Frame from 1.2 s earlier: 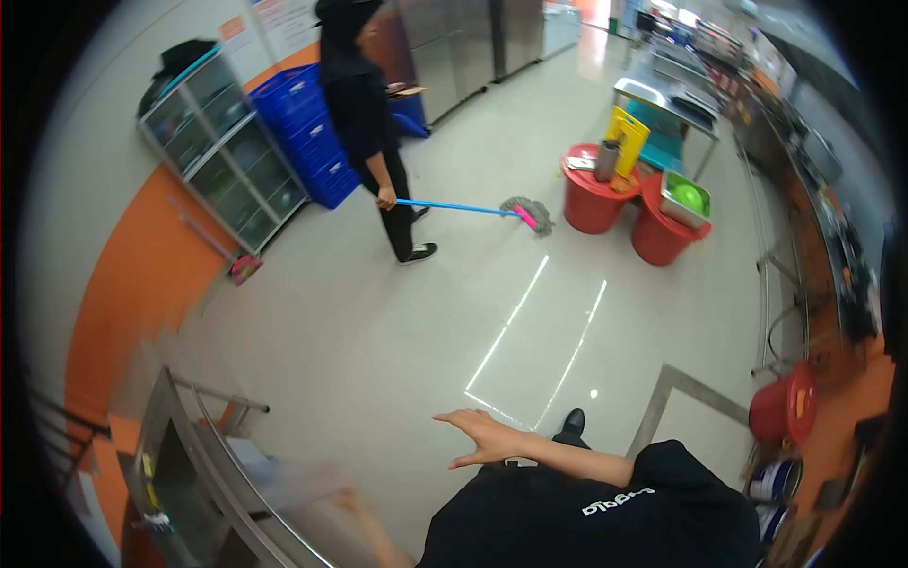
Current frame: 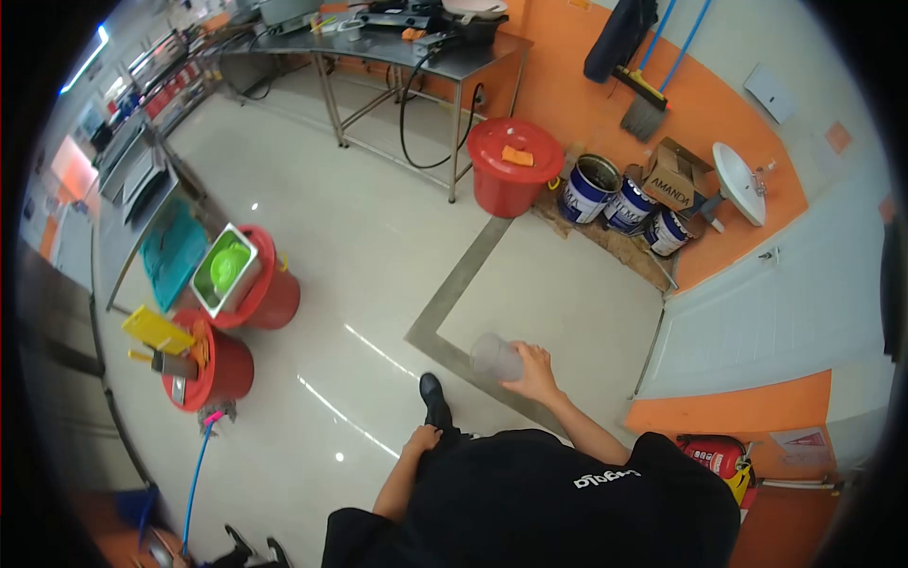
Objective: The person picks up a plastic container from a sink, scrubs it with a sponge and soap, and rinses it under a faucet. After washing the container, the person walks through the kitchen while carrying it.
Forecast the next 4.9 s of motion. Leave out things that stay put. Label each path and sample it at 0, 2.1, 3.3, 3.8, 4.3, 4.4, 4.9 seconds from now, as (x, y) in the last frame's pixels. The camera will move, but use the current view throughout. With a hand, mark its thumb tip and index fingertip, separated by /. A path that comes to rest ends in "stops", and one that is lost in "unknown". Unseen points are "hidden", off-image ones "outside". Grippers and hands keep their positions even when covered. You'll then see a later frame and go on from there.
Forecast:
translucent plastic cup: (499, 359) (407, 141) (312, 94) (281, 94) (247, 95) (247, 97) (221, 95)
left hand: (444, 431)/(440, 431) outside (224, 118)/(218, 125) (226, 114)/(225, 119) (217, 157)/(221, 158) (204, 155)/(208, 157) (193, 124)/(194, 127)
right hand: (503, 378)/(517, 343) (402, 143)/(413, 134) (306, 102)/(315, 93) (278, 98)/(282, 94) (245, 98)/(247, 94) (249, 96)/(251, 93) (245, 103)/(252, 99)

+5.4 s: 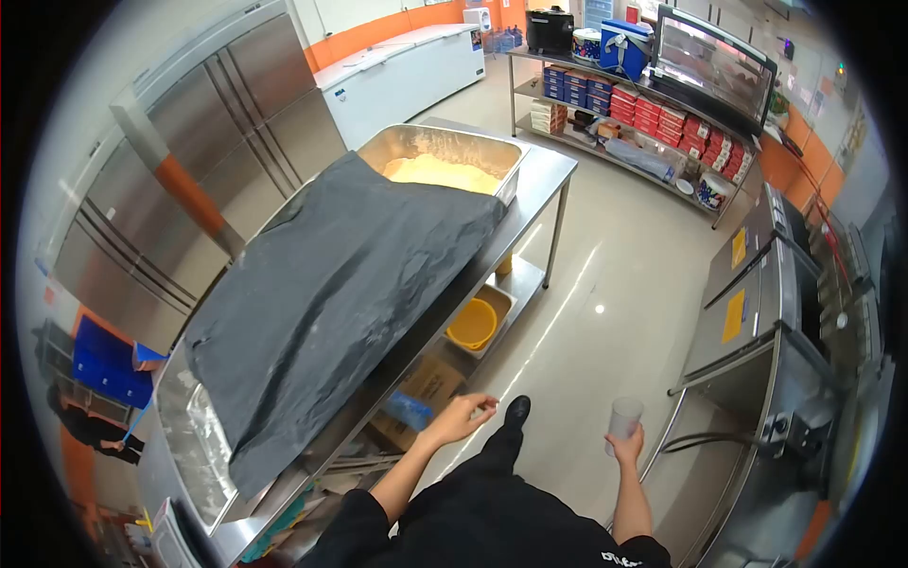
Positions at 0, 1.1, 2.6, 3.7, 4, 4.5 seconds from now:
translucent plastic cup: (623, 425) (689, 279) (703, 197) (733, 178) (745, 185) (770, 179)
left hand: (492, 405)/(493, 397) (551, 154)/(532, 140) (659, 127)/(650, 128) (728, 122)/(729, 127) (750, 140)/(752, 142) (763, 142)/(765, 142)
right hand: (605, 437)/(635, 423) (679, 279)/(694, 277) (697, 193)/(707, 201) (729, 173)/(736, 183) (741, 177)/(745, 189) (766, 174)/(771, 183)

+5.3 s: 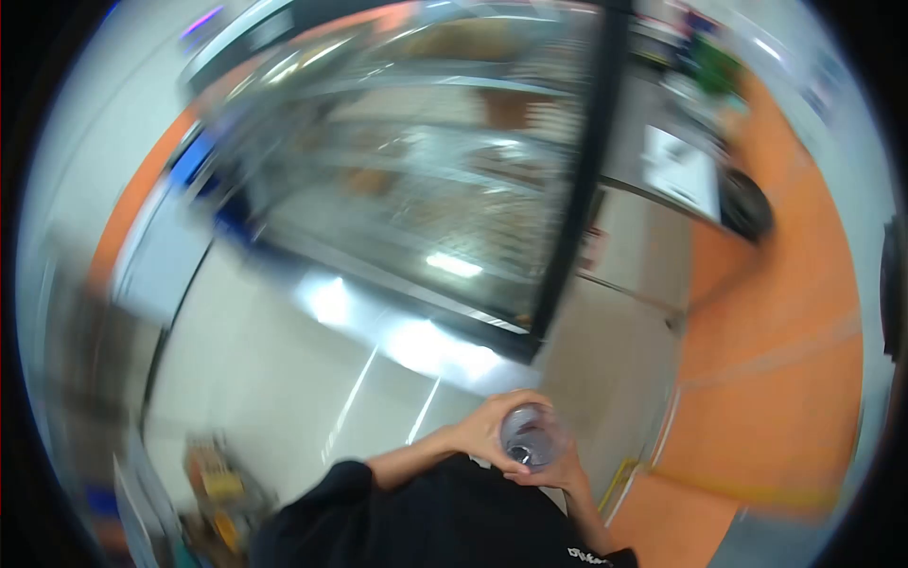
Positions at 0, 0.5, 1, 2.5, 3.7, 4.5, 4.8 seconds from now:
translucent plastic cup: (532, 436) (323, 420) (208, 432) (206, 336) (210, 296) (195, 281) (198, 284)
left hand: (526, 465)/(545, 398) (315, 452)/(310, 390) (203, 449)/(197, 415) (204, 396)/(205, 398) (199, 338)/(201, 343) (188, 337)/(191, 340) (190, 331)/(193, 335)
right hand: (506, 474)/(520, 422) (338, 455)/(323, 411) (225, 450)/(216, 432) (209, 341)/(206, 328) (209, 302)/(213, 291) (195, 291)/(198, 277) (195, 290)/(200, 280)

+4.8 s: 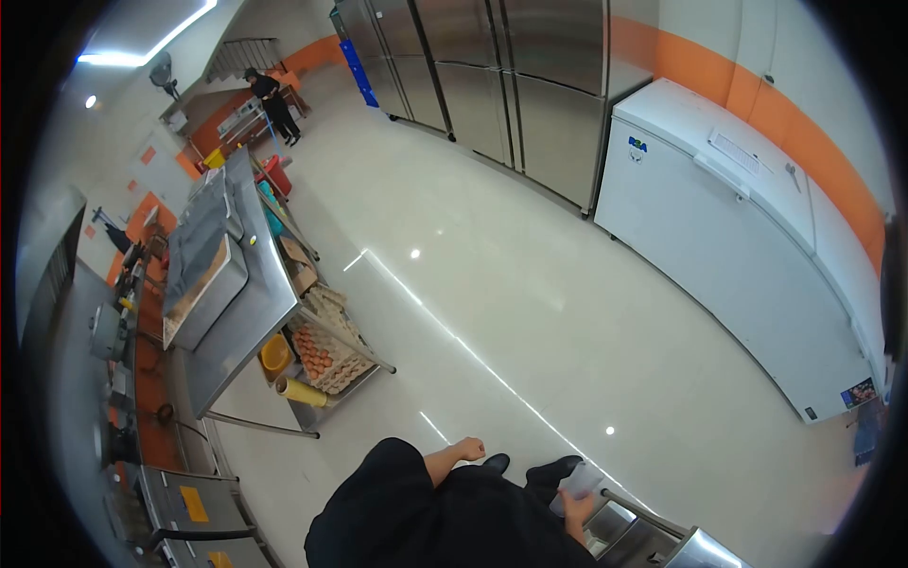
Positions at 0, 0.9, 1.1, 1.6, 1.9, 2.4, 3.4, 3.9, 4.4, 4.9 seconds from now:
translucent plastic cup: (577, 487) (693, 456) (719, 452) (729, 498) (752, 516) (740, 539) hidden outside outside hidden
left hand: (486, 451)/(483, 448) (587, 358)/(583, 359) (648, 353)/(644, 354) (731, 383)/(727, 385) (752, 408)/(746, 409) (788, 435)/(785, 434) (805, 523)/(803, 522) unknown
right hand: (561, 486)/(588, 486) (687, 449)/(698, 460) (712, 445)/(719, 461) (735, 485)/(728, 505) (758, 503)/(747, 522) (748, 526)/(733, 546) unknown

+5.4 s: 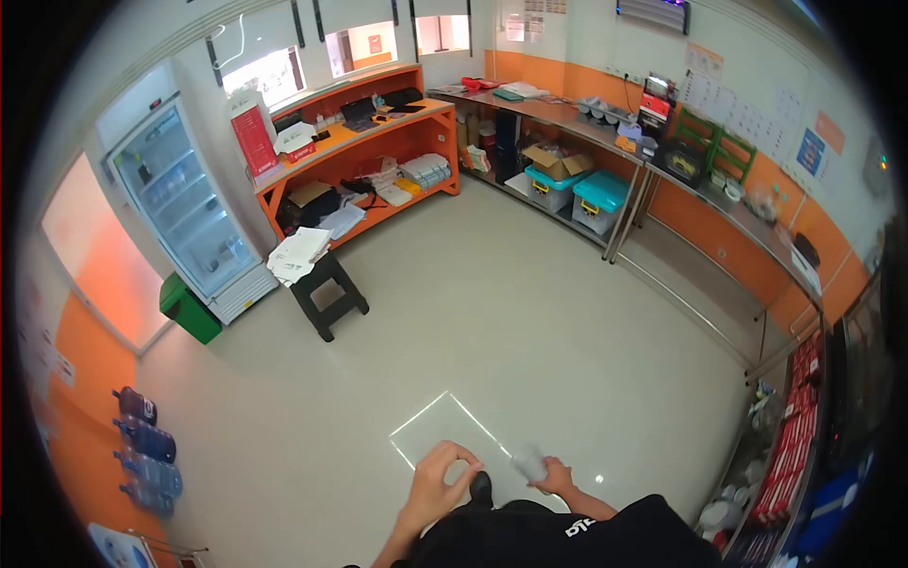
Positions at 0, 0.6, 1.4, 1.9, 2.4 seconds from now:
translucent plastic cup: (532, 467) (530, 376) (440, 252) (461, 180) (432, 186)
left hand: (479, 465)/(473, 467) (449, 342)/(443, 335) (409, 234)/(405, 231) (461, 181)/(462, 179) (436, 179)/(429, 186)
right hand: (531, 484)/(543, 463) (517, 384)/(541, 374) (434, 254)/(449, 252) (458, 180)/(464, 184) (513, 178)/(516, 181)

